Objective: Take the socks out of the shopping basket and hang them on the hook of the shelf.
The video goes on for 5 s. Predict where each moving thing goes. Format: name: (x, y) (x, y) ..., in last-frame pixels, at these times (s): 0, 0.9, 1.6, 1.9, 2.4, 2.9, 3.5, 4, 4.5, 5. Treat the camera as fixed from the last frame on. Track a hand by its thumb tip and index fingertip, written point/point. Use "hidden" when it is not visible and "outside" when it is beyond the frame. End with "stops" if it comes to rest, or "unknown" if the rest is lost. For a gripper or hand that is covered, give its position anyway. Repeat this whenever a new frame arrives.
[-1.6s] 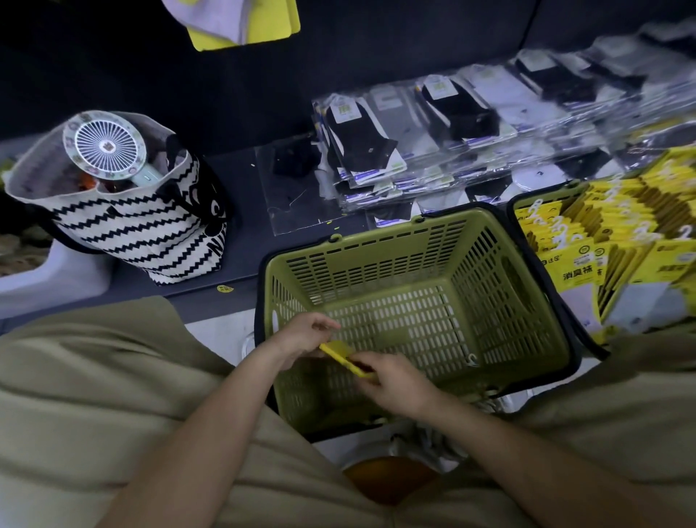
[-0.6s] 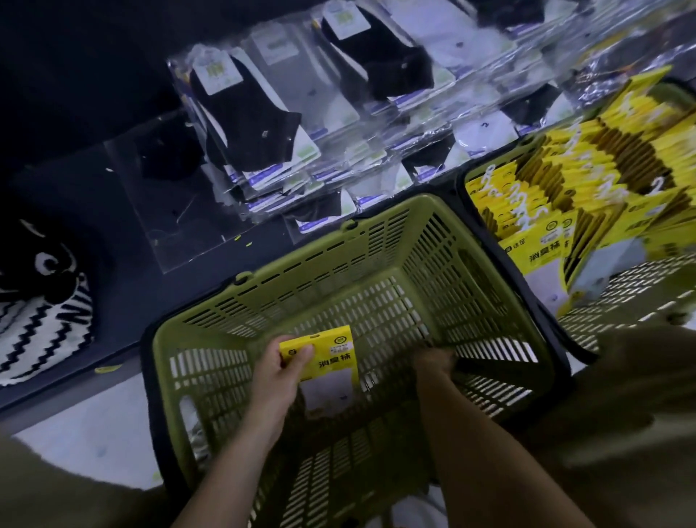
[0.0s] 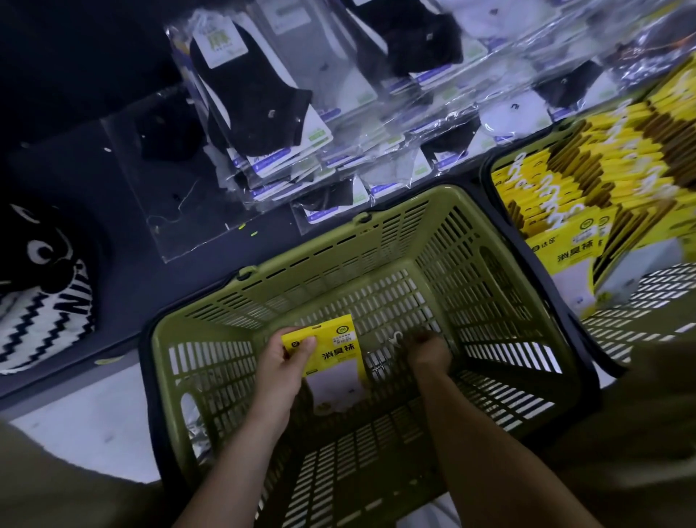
lilac socks on yellow card: (329, 365) (316, 364) (346, 438) (353, 452) (344, 474) (342, 470) (343, 478) (352, 493) (348, 492) (344, 492)
small white plastic hanger hook: (397, 340) (340, 302) (380, 426) (392, 464) (358, 480) (319, 508) (360, 476) (370, 475) (340, 451) outside
left hand: (312, 337)/(307, 331) (300, 332)/(293, 328) (340, 364)/(327, 357) (353, 365)/(341, 369) (334, 370)/(323, 365) (329, 365)/(315, 370) (340, 372)/(324, 374) (344, 382)/(333, 383) (337, 379)/(326, 381) (332, 379)/(320, 381)
right hand: (405, 338)/(407, 338) (352, 297)/(345, 288) (370, 325)/(357, 329) (371, 343)/(361, 342) (338, 345)/(329, 343) (339, 340)/(337, 357) (339, 343)/(331, 341) (343, 333)/(336, 330) (357, 324)/(327, 320) (342, 343)/(342, 367)

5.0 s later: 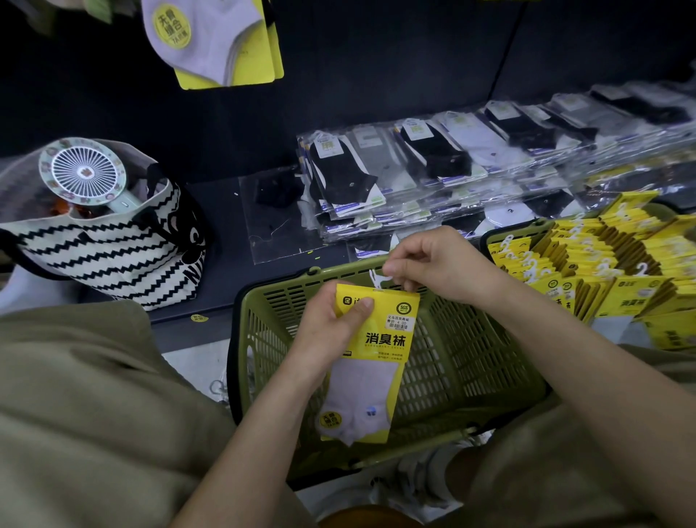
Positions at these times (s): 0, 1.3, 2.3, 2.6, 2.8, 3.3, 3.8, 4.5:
lilac socks on yellow card: (367, 364) (375, 366) (290, 198) outside outside outside outside (255, 64)
small white plastic hanger hook: (378, 279) (387, 287) (312, 87) outside outside outside outside outside
left hand: (372, 296)/(367, 291) (377, 299)/(372, 296) (292, 126)/(288, 113) outside outside outside outside (307, 241)/(278, 208)
right hand: (383, 269)/(383, 273) (378, 267)/(370, 270) (315, 130)/(331, 119) outside outside outside outside (400, 251)/(400, 224)

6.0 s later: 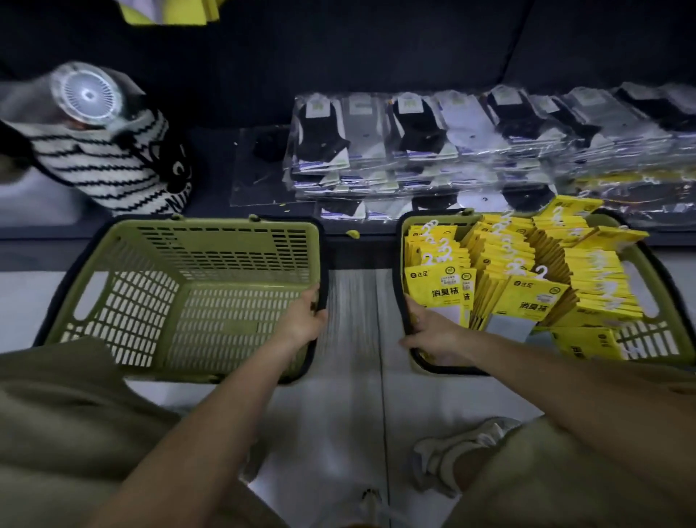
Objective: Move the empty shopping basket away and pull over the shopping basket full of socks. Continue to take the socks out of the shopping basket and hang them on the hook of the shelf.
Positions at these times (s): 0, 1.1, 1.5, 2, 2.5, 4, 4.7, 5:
empty green shopping basket: (196, 299) (91, 271) (91, 271) (91, 271) (91, 271) (91, 271) (91, 271) hidden
green basket full of socks: (538, 292) (420, 297) (419, 296) (419, 296) (419, 296) (419, 296) hidden hidden
lilac socks on yellow card: (437, 299) (437, 299) (437, 299) (324, 317) (326, 322) (312, 126) outside outside
gray socks on yellow card: hidden hidden hidden hidden hidden (231, 58) outside outside
left hand: (321, 309)/(314, 281) (316, 304)/(308, 286) (294, 315)/(294, 290) (301, 283)/(292, 256) (279, 242)/(282, 234) (294, 66)/(280, 65) outside outside
right hand: (392, 348)/(395, 293) (404, 323)/(407, 295) (356, 317)/(361, 290) (321, 297)/(350, 268) (313, 301)/(332, 278) (311, 75)/(324, 77) outside outside

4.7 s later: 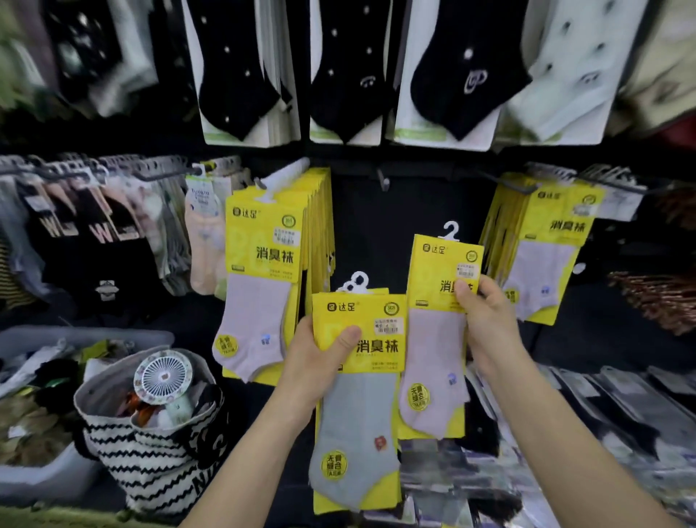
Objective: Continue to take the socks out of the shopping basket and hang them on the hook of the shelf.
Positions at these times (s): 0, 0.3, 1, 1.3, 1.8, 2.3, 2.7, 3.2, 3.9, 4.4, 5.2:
lilac socks on yellow card: (437, 332) (414, 271) (383, 214) (383, 214) hidden hidden hidden hidden hidden hidden hidden
gray socks on yellow card: (357, 397) (353, 354) (383, 365) (427, 344) (392, 277) (402, 211) (402, 211) (402, 211) hidden hidden hidden
lilac socks on yellow card: hidden hidden hidden (348, 360) (324, 365) (351, 359) (382, 357) (389, 349) (398, 290) (399, 237) hidden
black socks on yellow card: hidden hidden hidden hidden hidden hidden hidden (343, 342) (324, 326) (351, 340) (404, 306)
left hand: (359, 332)/(344, 316) (355, 297)/(339, 276) (378, 275)/(359, 264) (343, 263)/(346, 260) (309, 271)/(307, 260) (339, 256)/(337, 252) (377, 259)/(367, 252) (343, 255)/(354, 254) (280, 226)/(292, 225) (324, 237)/(336, 237) (263, 239)/(281, 244)
right hand: (454, 282)/(449, 275) (420, 226)/(420, 219) (388, 261)/(407, 262) (430, 238)/(433, 237) (403, 208)/(409, 204) (420, 227)/(422, 237) (394, 274)/(412, 270) (416, 265)/(416, 264) (403, 212)/(404, 217) (384, 246)/(394, 251) (419, 211)/(418, 213)

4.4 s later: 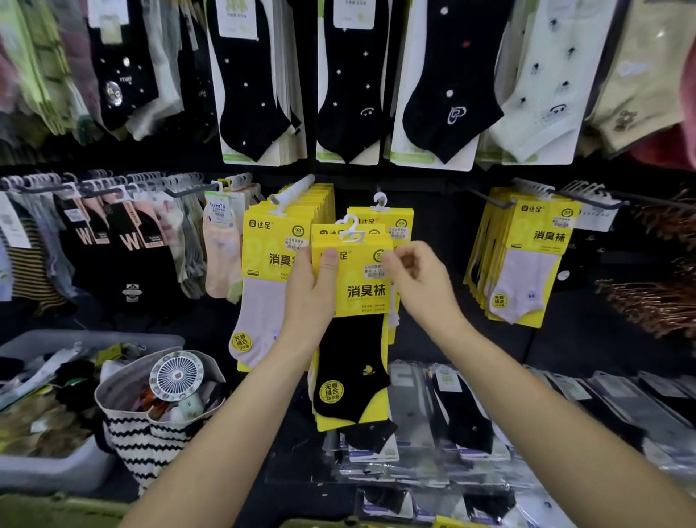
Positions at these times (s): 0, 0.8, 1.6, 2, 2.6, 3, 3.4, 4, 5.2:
black socks on yellow card: (351, 330) (397, 304) (382, 287) (378, 218) (378, 218) (378, 218) hidden hidden hidden
white socks on yellow card: hidden (317, 330) (318, 336) (336, 334) (371, 329) (377, 320) (378, 294) (387, 291) hidden
beige socks on yellow card: hidden hidden hidden hidden (330, 342) (332, 340) (302, 324) (334, 338) (381, 296)
left hand: (329, 245)/(339, 245) (276, 247)/(291, 251) (285, 251)/(300, 258) (307, 248)/(321, 254) (351, 261)/(341, 246) (345, 262)/(340, 256) (278, 259)/(280, 242) (329, 264)/(323, 260) (274, 281)/(285, 297)
right hand: (381, 253)/(389, 257) (412, 223)/(411, 225) (391, 221)/(395, 222) (397, 224)/(407, 232) (381, 246)/(394, 238) (396, 217)/(396, 223) (386, 191)/(382, 196) (374, 244)/(378, 253) (398, 216)/(399, 220)

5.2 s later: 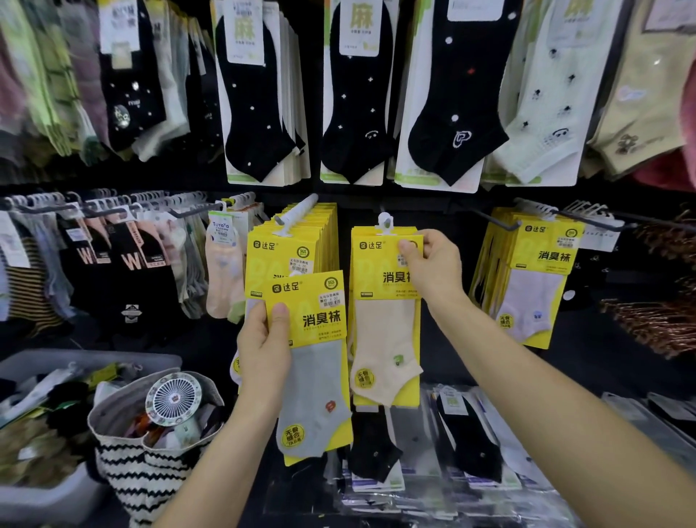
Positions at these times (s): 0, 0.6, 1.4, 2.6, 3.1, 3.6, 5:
beige socks on yellow card: (386, 318) (393, 264) hidden hidden hidden hidden hidden
gray socks on yellow card: (310, 365) (361, 364) (385, 321) (379, 313) (382, 306) (379, 293) (380, 288)
left hand: (278, 303)/(289, 320) (339, 294)/(351, 305) (363, 300)/(358, 287) (368, 293)/(360, 281) (372, 240)/(350, 221) (370, 238)/(361, 220) (230, 224)/(267, 220)
right hand: (403, 237)/(404, 241) (388, 289)/(389, 290) (407, 248)/(405, 248) (389, 214)/(390, 227) (399, 247)/(404, 235) (397, 245)/(393, 237) (324, 235)/(298, 243)

